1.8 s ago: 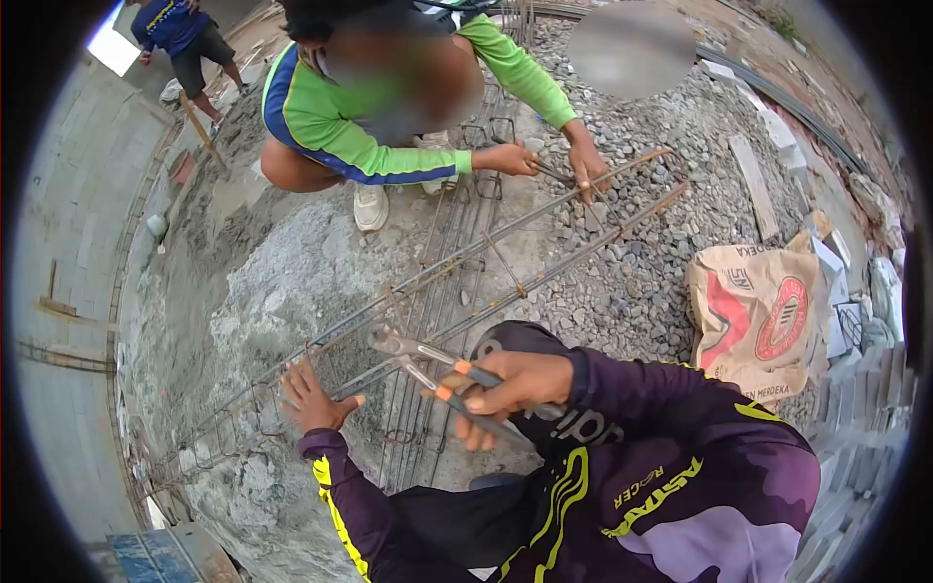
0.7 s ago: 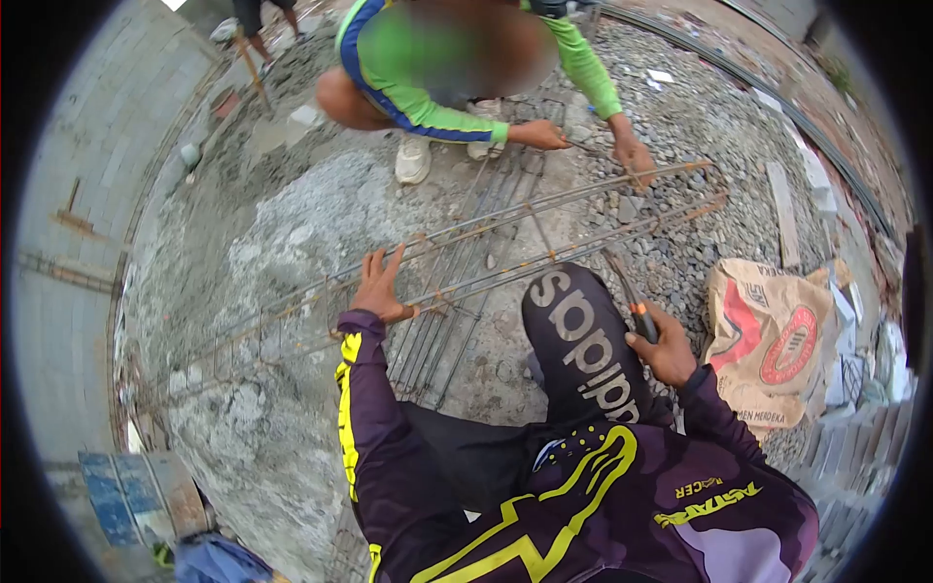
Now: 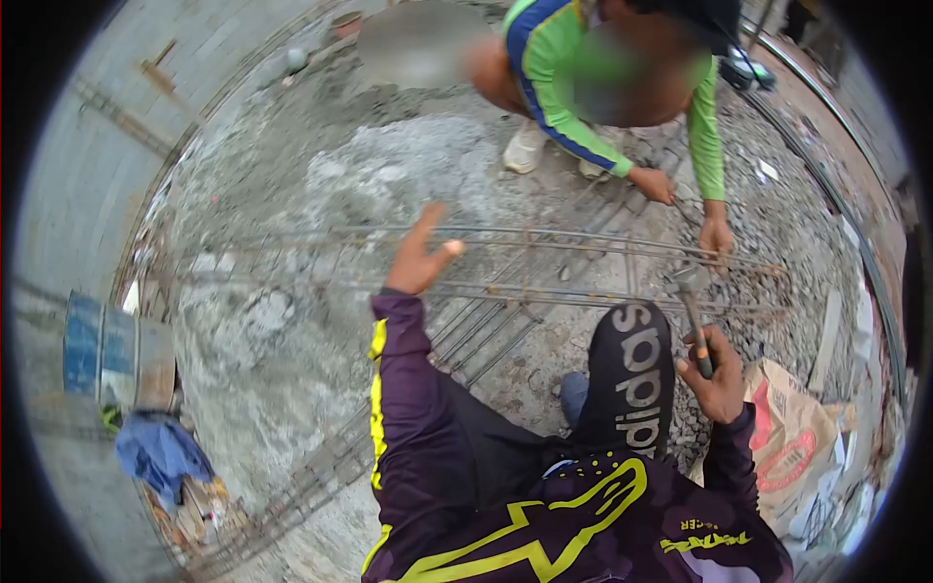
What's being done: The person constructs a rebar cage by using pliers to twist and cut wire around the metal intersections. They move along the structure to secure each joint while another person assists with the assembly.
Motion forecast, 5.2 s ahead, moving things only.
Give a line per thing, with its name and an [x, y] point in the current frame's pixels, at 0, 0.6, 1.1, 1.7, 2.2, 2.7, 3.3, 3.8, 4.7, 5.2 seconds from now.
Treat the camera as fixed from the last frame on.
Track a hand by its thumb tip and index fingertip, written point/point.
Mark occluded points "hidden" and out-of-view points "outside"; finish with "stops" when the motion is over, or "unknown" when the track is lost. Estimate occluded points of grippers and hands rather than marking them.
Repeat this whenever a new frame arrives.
pliers with orange and black handles: [695, 329] [665, 394] [700, 319] [512, 278] [520, 269] [535, 270] [542, 266] [550, 272] [526, 273] [529, 274]
long rebar cage: [481, 262] [521, 267] [496, 254] [436, 264] [446, 260] [461, 255] [466, 265] [487, 262] [433, 263] [433, 259]
left hand: [459, 249]/[439, 207] [426, 242]/[411, 224] [407, 234]/[397, 214] [376, 273]/[377, 264] [393, 280]/[384, 273] [406, 278]/[398, 282] [402, 286]/[397, 281] [411, 296]/[404, 292] [422, 289]/[418, 284] [416, 272]/[403, 271]
right hand: [681, 365]/[690, 336] [661, 417]/[671, 406] [688, 352]/[683, 326] [503, 298]/[505, 285] [509, 291]/[512, 279] [518, 292]/[522, 276] [530, 291]/[531, 271] [533, 292]/[534, 278] [518, 291]/[520, 278] [519, 296]/[523, 284]

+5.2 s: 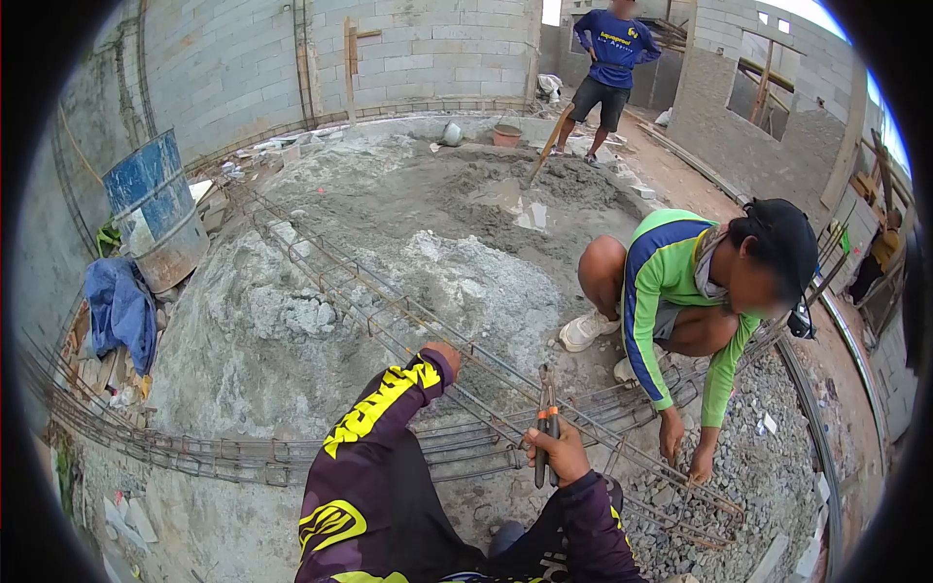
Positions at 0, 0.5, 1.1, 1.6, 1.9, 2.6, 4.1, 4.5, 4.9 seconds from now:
pliers with orange and black handles: [547, 420] [549, 423] [526, 421] [513, 434] [519, 434] [531, 432] stops
left hand: [456, 374]/[445, 366] [422, 382]/[420, 376] [430, 379]/[435, 373] [428, 386]/[432, 389] [438, 385]/[438, 388] [439, 385]/[437, 388] [428, 387]/[436, 381] [418, 394]/[439, 381] [421, 391]/[433, 379]
right hand: [532, 431]/[537, 425] [533, 437]/[539, 425] [514, 438]/[518, 428] [503, 445]/[504, 436] [508, 444]/[508, 436] [518, 443]/[518, 436] [513, 447]/[514, 433] [516, 447]/[518, 439] [513, 449]/[516, 443]

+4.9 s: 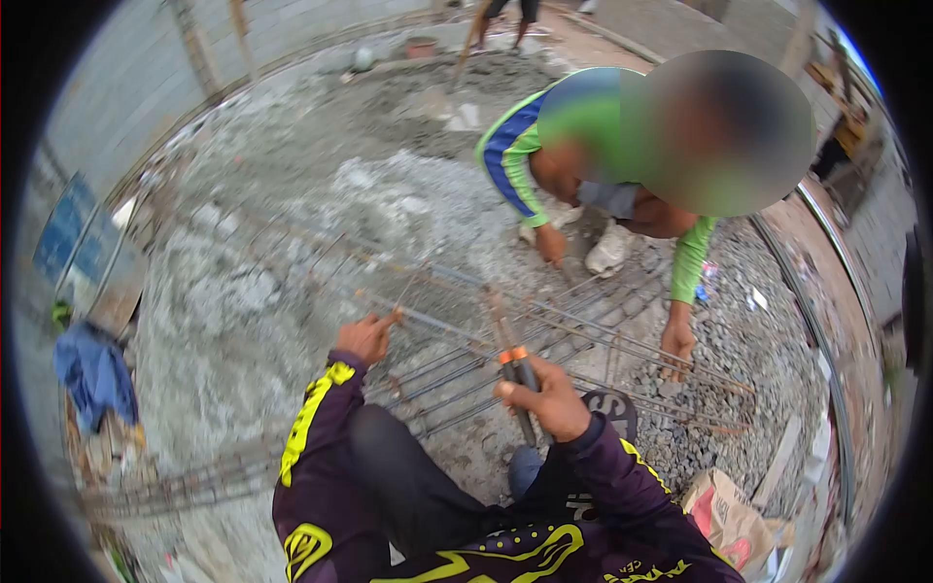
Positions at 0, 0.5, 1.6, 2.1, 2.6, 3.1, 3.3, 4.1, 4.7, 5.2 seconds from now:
pliers with orange and black handles: [513, 360] [523, 361] [528, 355] [524, 345] [512, 341] [670, 435] hidden hidden hidden hidden
long rebar cage: [437, 303] [453, 312] [427, 296] [458, 306] [509, 319] [480, 315] [480, 315] [480, 315] [411, 302] [390, 291]
left hand: [385, 336]/[394, 318] [405, 340]/[396, 332] [401, 312]/[401, 316] [401, 325]/[400, 326] [446, 341]/[442, 342] [514, 423]/[497, 413] [500, 366]/[482, 357] [478, 342]/[423, 336] [496, 339]/[460, 350] [507, 330]/[488, 346]
right hand: [503, 387]/[504, 377] [513, 382]/[508, 370] [520, 371]/[515, 357] [519, 364]/[516, 353] [524, 374]/[521, 360] [650, 454]/[647, 439] [613, 482]/[617, 476] [544, 295]/[552, 282] [522, 305]/[544, 313] [520, 304]/[536, 326]

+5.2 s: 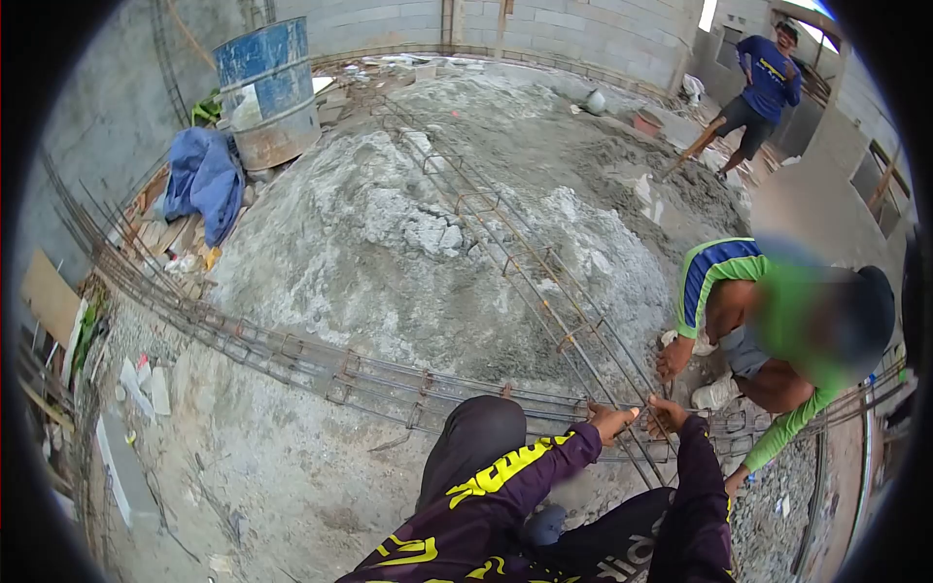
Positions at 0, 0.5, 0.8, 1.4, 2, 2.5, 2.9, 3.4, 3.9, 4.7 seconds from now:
pliers with orange and black handles: hidden hidden hidden hidden hidden hidden hidden [636, 573] [587, 551] [647, 553]
long rebar cage: [569, 321] [570, 314] [561, 296] [588, 316] [590, 380] [647, 403] [607, 407] [631, 424] [631, 433] [638, 432]
left hand: [632, 409]/[601, 412] [642, 428]/[636, 403] [640, 415]/[610, 393] [646, 411]/[646, 372] [647, 403]/[656, 383] [667, 383]/[678, 370] [614, 409]/[622, 411] [578, 418]/[594, 419] [598, 432]/[581, 418] [603, 445]/[616, 428]
right hand: [653, 396]/[647, 419] [661, 394]/[659, 417] [670, 393]/[674, 413] [666, 432]/[693, 423] [625, 468]/[635, 470] [647, 455]/[655, 452] [594, 420]/[607, 415] [664, 581]/[657, 582] [567, 571]/[589, 565] [642, 571]/[640, 556]

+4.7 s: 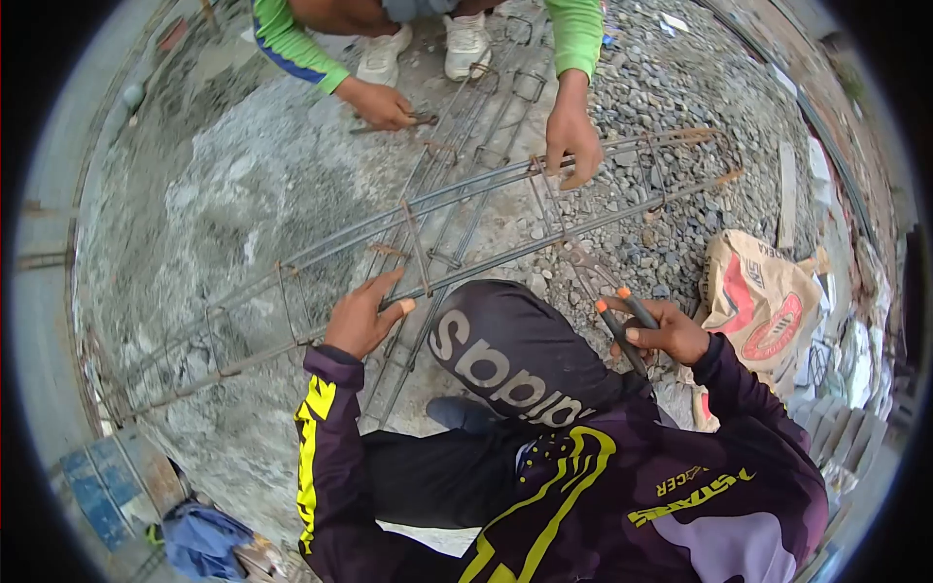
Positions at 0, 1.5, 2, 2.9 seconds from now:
pliers with orange and black handles: [609, 300] [383, 395] [447, 362] [480, 311]
long rebar cage: [408, 255] [283, 320] [328, 288] [341, 289]
left hand: [412, 307]/[399, 271] [418, 303]/[406, 288] [410, 277]/[407, 267] [417, 305]/[414, 285]
right hand: [628, 331]/[609, 303] [436, 438]/[410, 379] [488, 408]/[437, 366] [530, 372]/[468, 319]

